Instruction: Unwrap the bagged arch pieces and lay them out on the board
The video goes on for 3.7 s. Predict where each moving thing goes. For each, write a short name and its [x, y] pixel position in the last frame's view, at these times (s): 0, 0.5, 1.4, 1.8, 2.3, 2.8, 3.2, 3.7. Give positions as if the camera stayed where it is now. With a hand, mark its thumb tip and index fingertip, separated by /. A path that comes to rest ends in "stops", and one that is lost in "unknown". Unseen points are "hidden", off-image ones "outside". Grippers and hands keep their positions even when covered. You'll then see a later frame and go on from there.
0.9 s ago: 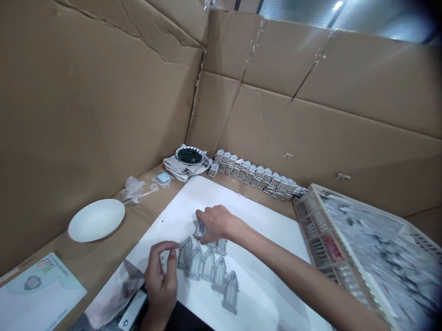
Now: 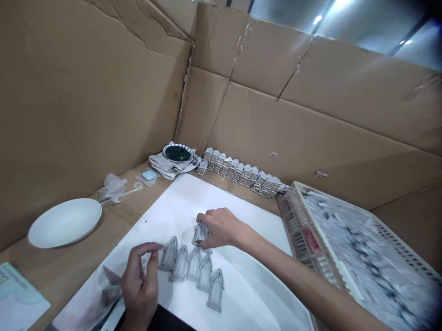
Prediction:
grey arch piece: [200, 233] [198, 230] [204, 228] [202, 226] [203, 224] [210, 239] [211, 234] [210, 233]
right hand: [200, 247]/[201, 226] [198, 246]/[196, 224] [206, 240]/[203, 219] [200, 239]/[201, 220] [204, 237]/[200, 219] [210, 252]/[213, 235] [210, 248]/[210, 227] [211, 250]/[209, 229]

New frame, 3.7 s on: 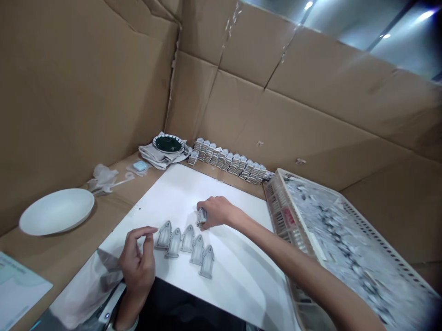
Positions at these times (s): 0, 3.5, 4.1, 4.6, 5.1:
grey arch piece: [202, 216] [198, 159] stops
right hand: [202, 230]/[200, 213] [198, 168]/[200, 154] [211, 173]/[207, 164] [205, 282]/[207, 238] [209, 276]/[210, 243]

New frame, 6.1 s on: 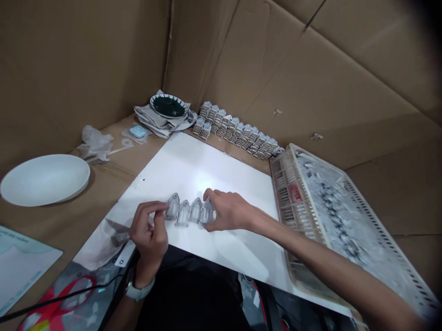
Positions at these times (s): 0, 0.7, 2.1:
grey arch piece: [207, 211] [194, 210] [175, 202]
grey arch piece: [184, 213] [184, 213] [173, 209]
left hand: [158, 209]/[166, 209] [156, 210]/[165, 210] [147, 211]/[147, 208]
right hand: [206, 229]/[205, 202] [193, 229]/[193, 200] [176, 221]/[177, 192]

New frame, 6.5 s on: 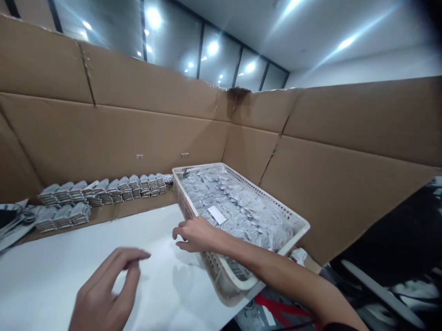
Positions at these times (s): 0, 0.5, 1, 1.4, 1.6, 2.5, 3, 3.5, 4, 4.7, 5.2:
small white card: [217, 214] [217, 214] [219, 215] [218, 212] [217, 202] [225, 206] [225, 206] [226, 205] [227, 206] [223, 210] [222, 211]
left hand: [137, 267]/[143, 262] [193, 197]/[197, 198] [192, 203]/[197, 206] stops
right hand: [178, 244]/[177, 238] [180, 250]/[183, 249] [217, 212]/[225, 209] [218, 212]/[220, 210] [219, 202]/[217, 199] [230, 206]/[228, 202] [230, 206]/[228, 202] [230, 207]/[229, 202] [231, 209]/[229, 204] [226, 213]/[222, 211] [226, 214]/[221, 212]

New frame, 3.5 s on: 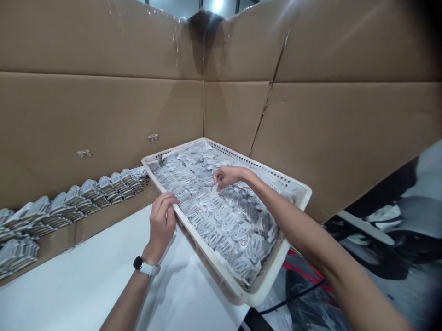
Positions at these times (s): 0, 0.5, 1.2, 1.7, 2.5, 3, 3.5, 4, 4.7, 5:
small white card: [215, 188] [215, 190] [212, 194] [211, 196] [212, 196] [212, 194] [211, 197] stops
right hand: [219, 191]/[217, 185] [220, 194]/[218, 188] [216, 199]/[211, 197] [216, 200]/[211, 198] [215, 198]/[212, 197] [216, 198]/[211, 195] [215, 198]/[210, 195] [215, 199]/[209, 196] [215, 200]/[209, 200] [217, 201]/[211, 202]

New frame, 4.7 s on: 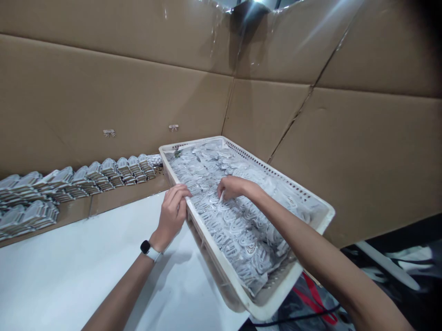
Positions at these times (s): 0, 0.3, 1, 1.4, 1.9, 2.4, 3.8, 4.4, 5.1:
right hand: [226, 200]/[219, 198] [228, 201]/[221, 200] [230, 197]/[223, 197] [227, 197]/[221, 195] [228, 196]/[221, 196] [228, 195]/[220, 195] [226, 200]/[221, 196] [227, 201]/[220, 194] [219, 195]/[222, 188]

